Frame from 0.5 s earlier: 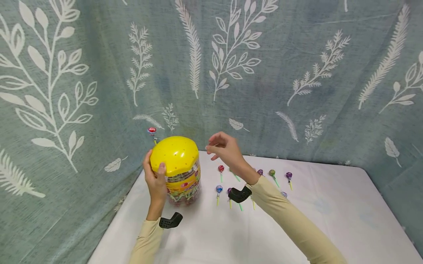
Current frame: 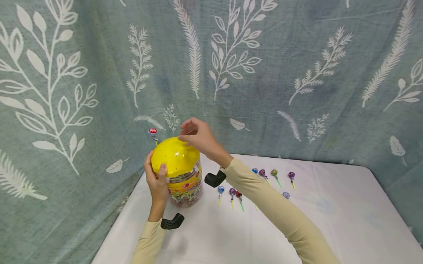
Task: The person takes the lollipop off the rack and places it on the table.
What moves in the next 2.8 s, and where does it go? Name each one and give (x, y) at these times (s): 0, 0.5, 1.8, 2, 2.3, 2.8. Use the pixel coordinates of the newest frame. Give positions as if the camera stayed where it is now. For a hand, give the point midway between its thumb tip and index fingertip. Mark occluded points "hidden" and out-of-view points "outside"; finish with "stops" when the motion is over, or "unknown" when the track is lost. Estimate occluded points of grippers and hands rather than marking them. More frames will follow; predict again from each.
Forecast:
red and blue lollipop with yellow stick: (153, 134) (152, 134) (220, 122) (232, 127) (244, 133) hidden
right hand: (172, 133) (145, 135) (210, 123) (222, 127) (234, 133) unknown

